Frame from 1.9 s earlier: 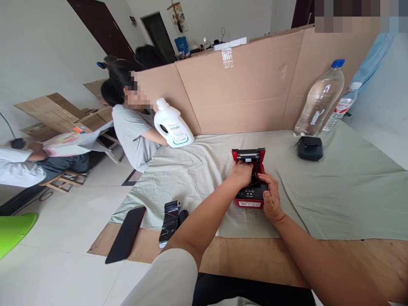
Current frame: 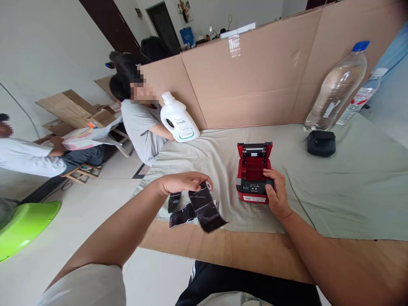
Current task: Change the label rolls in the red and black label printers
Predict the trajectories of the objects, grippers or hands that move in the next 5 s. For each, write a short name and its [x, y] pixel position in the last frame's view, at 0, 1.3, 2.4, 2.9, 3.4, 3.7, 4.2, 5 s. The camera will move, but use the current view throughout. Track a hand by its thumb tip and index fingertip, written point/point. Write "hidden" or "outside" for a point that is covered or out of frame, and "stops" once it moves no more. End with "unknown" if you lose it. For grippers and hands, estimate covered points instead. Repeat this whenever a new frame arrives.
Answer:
red label printer: [254, 176] [255, 173] [255, 175] [255, 177] [248, 173] [222, 154] [196, 138] [193, 141]
black patterned label roll: [203, 202] [254, 176] hidden hidden hidden hidden hidden hidden
left hand: [204, 194]/[211, 191] [242, 154]/[241, 142] [241, 185]/[242, 174] [235, 180]/[235, 169] [233, 172]/[232, 162] [210, 152]/[213, 149] [187, 132]/[190, 133] [259, 192]/[259, 180]
right hand: [268, 184]/[264, 175] [267, 192]/[261, 190] [259, 186]/[264, 175] [276, 183]/[273, 170] [267, 179]/[261, 170] [254, 186]/[254, 175] [249, 189]/[247, 180] [277, 162]/[278, 156]

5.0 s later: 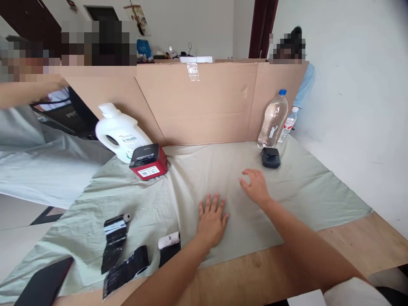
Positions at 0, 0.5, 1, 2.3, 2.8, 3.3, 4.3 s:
black label printer: [270, 157] [268, 155] [223, 199] [222, 203] [223, 204] [223, 204] [223, 199]
left hand: [227, 212]/[226, 199] [229, 219]/[229, 203] [216, 209]/[217, 197] [211, 204]/[213, 186] [212, 204]/[215, 187] [216, 205]/[214, 186] [224, 198]/[225, 197]
right hand: [240, 179]/[240, 173] [261, 161]/[271, 152] [223, 208]/[229, 192] [226, 206]/[231, 189] [225, 207]/[230, 189] [231, 198]/[233, 194] [233, 197]/[231, 193]

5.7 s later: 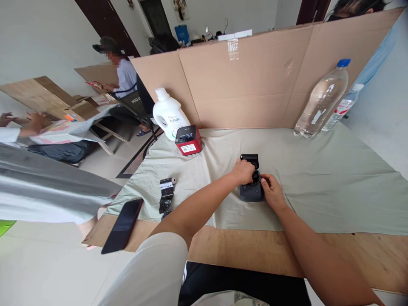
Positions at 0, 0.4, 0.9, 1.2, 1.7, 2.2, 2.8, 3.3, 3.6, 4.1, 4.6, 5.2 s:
black label printer: [251, 181] [250, 182] [251, 181] [250, 180] [250, 181] [251, 181] [250, 180] [250, 179] [252, 184] [250, 183] [246, 181] [303, 143]
white roll with black strip: hidden hidden [203, 207] [203, 207] [204, 206] [250, 178] [252, 180] [250, 178] hidden hidden hidden hidden
long black marbled label roll: [253, 176] [253, 177] [235, 178] [176, 201] [177, 196] stops
left hand: [252, 181]/[251, 174] [251, 181]/[252, 173] [231, 175]/[238, 170] [182, 192]/[190, 187] [204, 209]/[208, 201] [249, 183]/[253, 178] [252, 179]/[250, 178] [245, 163]/[247, 153] [250, 181]/[251, 172] [250, 193]/[249, 178] [229, 179]/[231, 174] [250, 197]/[250, 183]
right hand: [262, 178]/[260, 176] [261, 179]/[259, 176] [261, 179]/[260, 175] [261, 179]/[259, 175] [261, 179]/[260, 175] [252, 189]/[252, 181] [253, 187]/[251, 186] [253, 187]/[251, 188] [253, 188]/[253, 188] [250, 195]/[252, 179] [240, 193]/[246, 173] [296, 149]/[308, 139]

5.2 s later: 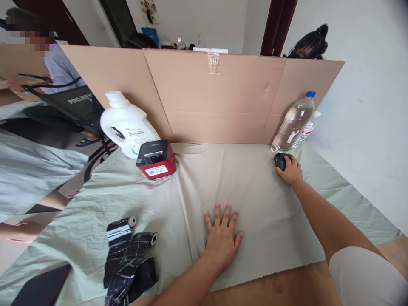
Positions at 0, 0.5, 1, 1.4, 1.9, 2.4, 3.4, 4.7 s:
red label printer: [156, 159] [156, 159] [164, 161] [223, 169] [235, 199] [233, 198] [233, 195] [235, 195]
black patterned label roll: hidden hidden hidden hidden hidden hidden [235, 200] [174, 223]
left hand: [240, 229]/[238, 210] [187, 197]/[189, 191] [146, 161]/[146, 154] [211, 174]/[207, 164] [225, 219]/[217, 202] [219, 205]/[221, 186] [219, 200]/[218, 187] [175, 216]/[179, 204]
right hand: [277, 167]/[286, 157] [211, 164]/[215, 152] [166, 170]/[171, 154] [234, 189]/[239, 169] [249, 234]/[258, 207] [251, 197]/[244, 202] [252, 211]/[252, 191] [255, 211]/[249, 194]

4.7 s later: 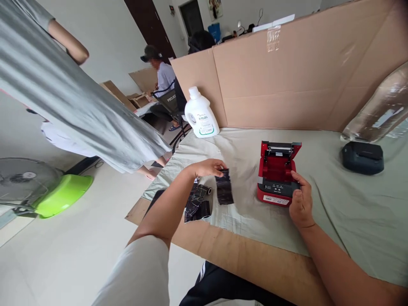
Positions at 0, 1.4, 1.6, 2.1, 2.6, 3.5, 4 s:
red label printer: [277, 176] [277, 175] [277, 176] [278, 175] [278, 176] [276, 178] [269, 175]
black patterned label roll: [223, 181] hidden hidden hidden [202, 203] stops
left hand: [224, 176]/[227, 171] [274, 176]/[278, 171] [280, 178]/[278, 173] [277, 154]/[275, 139] [271, 188]/[271, 172] [251, 176]/[252, 164] unknown
right hand: [297, 190]/[294, 175] [292, 188]/[294, 174] [296, 189]/[286, 180] [277, 194]/[283, 190] [271, 194]/[290, 179] [306, 185]/[300, 175] [294, 187]/[288, 173]

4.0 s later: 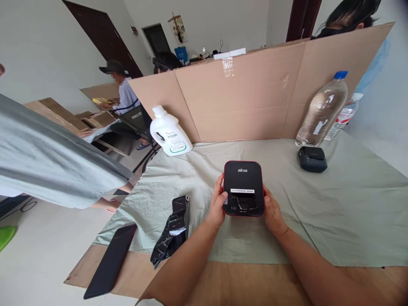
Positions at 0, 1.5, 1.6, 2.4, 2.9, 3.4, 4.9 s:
red label printer: [243, 188] [187, 155] stops
black label printer: [312, 159] [312, 159] [309, 155] [252, 201] [252, 205] [251, 203] [255, 204]
right hand: [265, 197]/[259, 183] [276, 171]/[279, 168] [290, 161]/[300, 154] [250, 216]/[257, 195] [259, 197]/[265, 185] [261, 205]/[264, 186] [266, 195]/[262, 185]

